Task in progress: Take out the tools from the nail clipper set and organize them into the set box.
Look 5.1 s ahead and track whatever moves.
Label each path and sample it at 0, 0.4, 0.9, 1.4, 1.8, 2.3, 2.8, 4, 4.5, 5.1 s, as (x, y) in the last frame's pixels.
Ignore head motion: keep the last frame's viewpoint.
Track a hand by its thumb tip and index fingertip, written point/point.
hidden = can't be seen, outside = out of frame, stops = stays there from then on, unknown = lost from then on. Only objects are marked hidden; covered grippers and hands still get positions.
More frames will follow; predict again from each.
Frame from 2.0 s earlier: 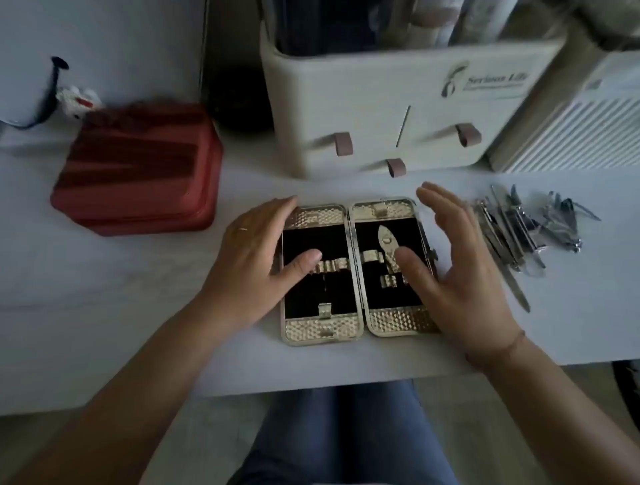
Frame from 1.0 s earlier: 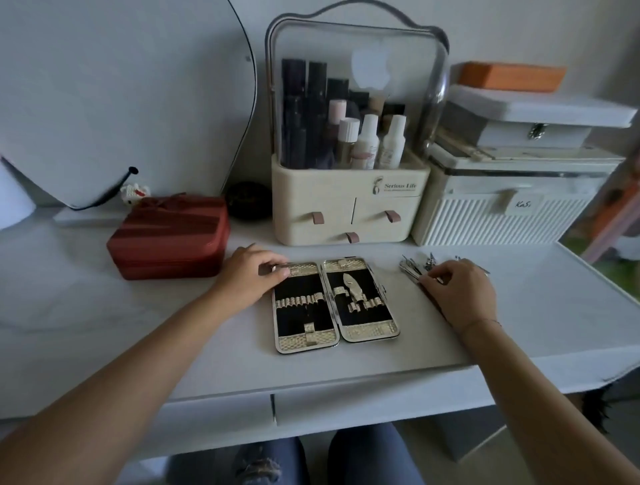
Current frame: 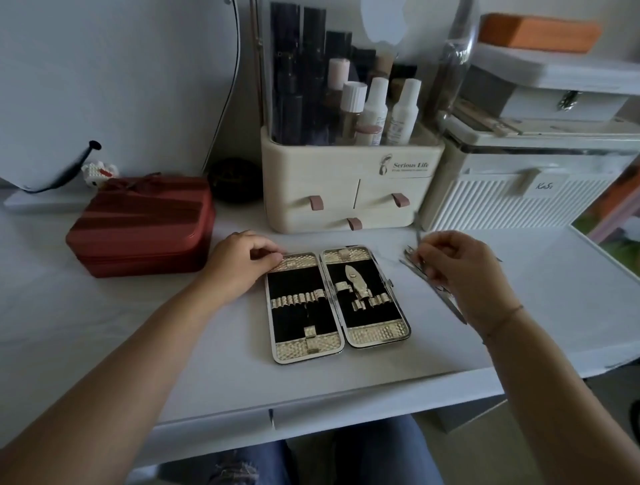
slim steel cuticle pusher: (420, 243) (288, 266) (277, 274) (276, 281) (276, 286) (277, 286) (276, 287) (274, 292) (278, 302) (280, 312)
left hand: (280, 257)/(285, 252) (277, 256)/(282, 251) (277, 254)/(276, 246) (274, 257)/(274, 254) (272, 257)/(270, 255) (268, 255)/(274, 257) stops
right hand: (421, 248)/(419, 244) (286, 245)/(280, 239) (275, 252)/(274, 246) (275, 251)/(267, 250) (284, 261)/(258, 247) (294, 266)/(261, 250) (283, 277)/(265, 264) (285, 272)/(266, 263) (286, 276)/(265, 269) (290, 292)/(269, 282)

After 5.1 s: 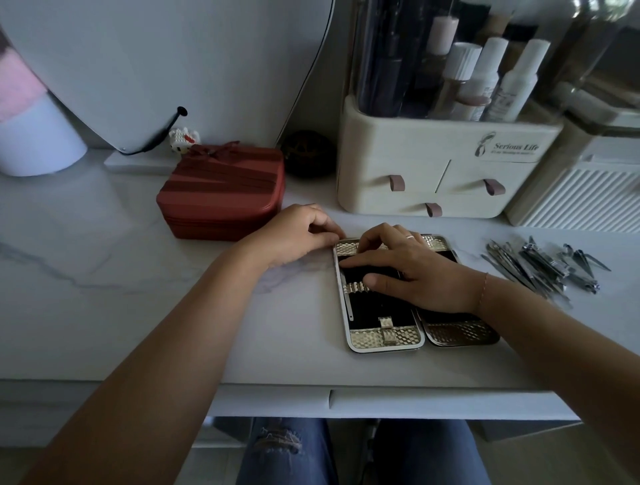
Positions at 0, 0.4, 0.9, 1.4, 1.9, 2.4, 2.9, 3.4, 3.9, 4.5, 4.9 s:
flat tapered steel nail tool: hidden hidden hidden hidden hidden (500, 275) (509, 261) (516, 244) (379, 252) (352, 257) (351, 266)
right hand: (363, 275)/(339, 262) (506, 245)/(506, 238) (510, 252)/(515, 258) (519, 243)/(522, 249) (517, 251)/(522, 252) (501, 265)/(504, 273) (512, 252)/(512, 262) (514, 242)/(512, 242) (377, 233)/(371, 221) (350, 226)/(348, 224) (364, 234)/(341, 230)

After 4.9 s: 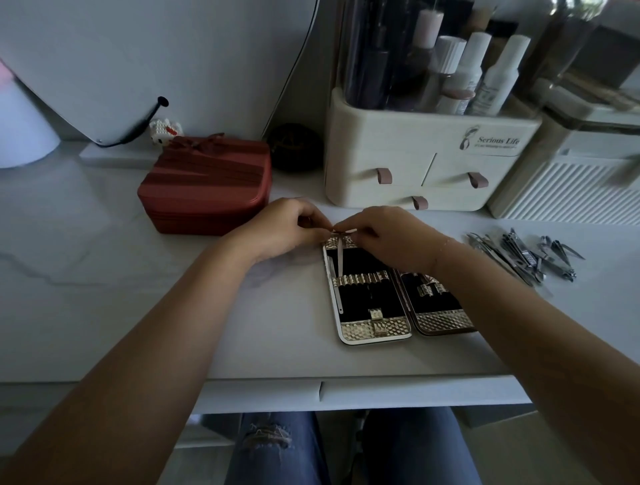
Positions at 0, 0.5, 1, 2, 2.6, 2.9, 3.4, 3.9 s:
flat tapered steel nail tool: (340, 259) (339, 264) (339, 263) (339, 271) (341, 279) stops
right hand: (353, 227)/(330, 223) (360, 243)/(327, 229) (354, 240)/(329, 231) (353, 239)/(334, 242) (358, 246)/(335, 237) (480, 235)/(481, 227) (475, 260)/(493, 264) (478, 259)/(488, 261)

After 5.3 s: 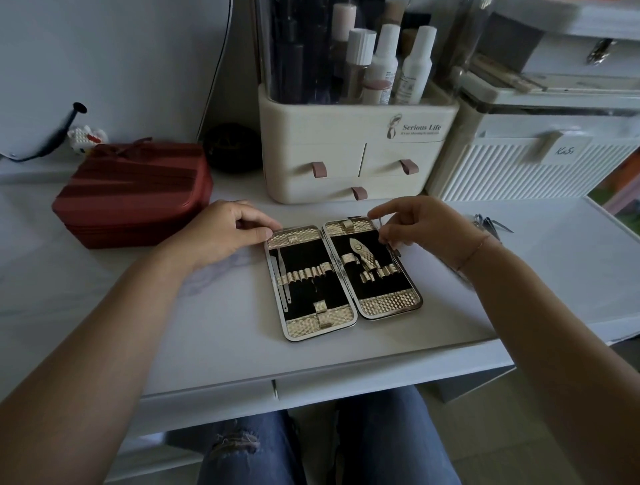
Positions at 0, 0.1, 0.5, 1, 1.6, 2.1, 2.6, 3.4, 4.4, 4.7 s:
open manicure set case: (340, 275) (340, 275) (340, 275) (339, 276) (339, 275) (339, 275) (339, 275) (331, 289) (331, 297) (330, 297)
thin steel blackhead needle: (386, 243) (387, 244) (389, 246) (392, 260) (388, 305) stops
long steel nail file: (446, 265) (446, 265) (446, 265) (446, 265) (446, 265) (444, 258) (442, 258) (335, 244) (312, 240) (307, 242)
left hand: (273, 235)/(284, 227) (272, 235)/(283, 226) (273, 235)/(284, 227) (272, 234)/(284, 227) (272, 235)/(284, 227) (272, 235)/(284, 227) (272, 235)/(284, 227) (273, 238)/(292, 232) (277, 245)/(275, 242) (277, 245)/(273, 243)
right hand: (381, 231)/(370, 218) (380, 231)/(372, 220) (383, 225)/(380, 218) (378, 237)/(375, 232) (418, 207)/(414, 205) (424, 246)/(432, 247) (423, 248)/(429, 253) (331, 224)/(321, 198) (311, 218)/(302, 192) (307, 220)/(299, 195)

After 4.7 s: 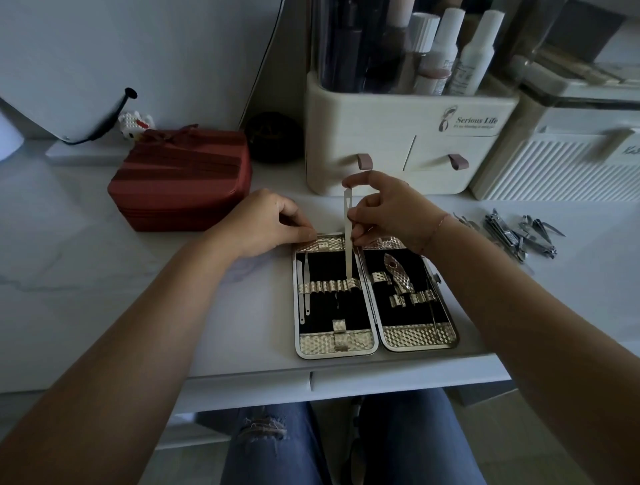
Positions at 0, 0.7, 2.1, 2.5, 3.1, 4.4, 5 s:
long steel nail file: (348, 235) (354, 281) (352, 281) (355, 288) stops
steel cuticle knife: hidden hidden hidden hidden hidden (478, 232) (419, 217)
right hand: (348, 213)/(341, 187) (350, 226)/(340, 224) (341, 228)/(345, 236) (345, 236)/(344, 234) (330, 234)/(351, 234) (477, 227)/(481, 236) (417, 214)/(412, 181)

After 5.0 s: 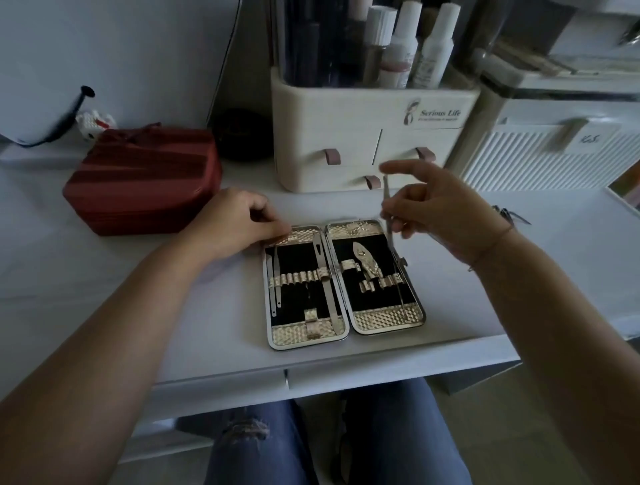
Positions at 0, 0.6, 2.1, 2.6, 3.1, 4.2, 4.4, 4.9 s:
steel cuticle knife: (388, 211) (303, 240) (305, 268) stops
thin steel ear pick: (439, 236) (439, 236) (439, 236) (439, 239) (437, 236) (392, 248) (391, 250) (403, 283)
right hand: (384, 208)/(379, 175) (297, 222)/(292, 212) (303, 233)/(290, 232) (432, 233)/(444, 237) (441, 231)/(452, 248) (388, 232)/(376, 218) (386, 235)/(374, 222) (392, 256)/(382, 254)

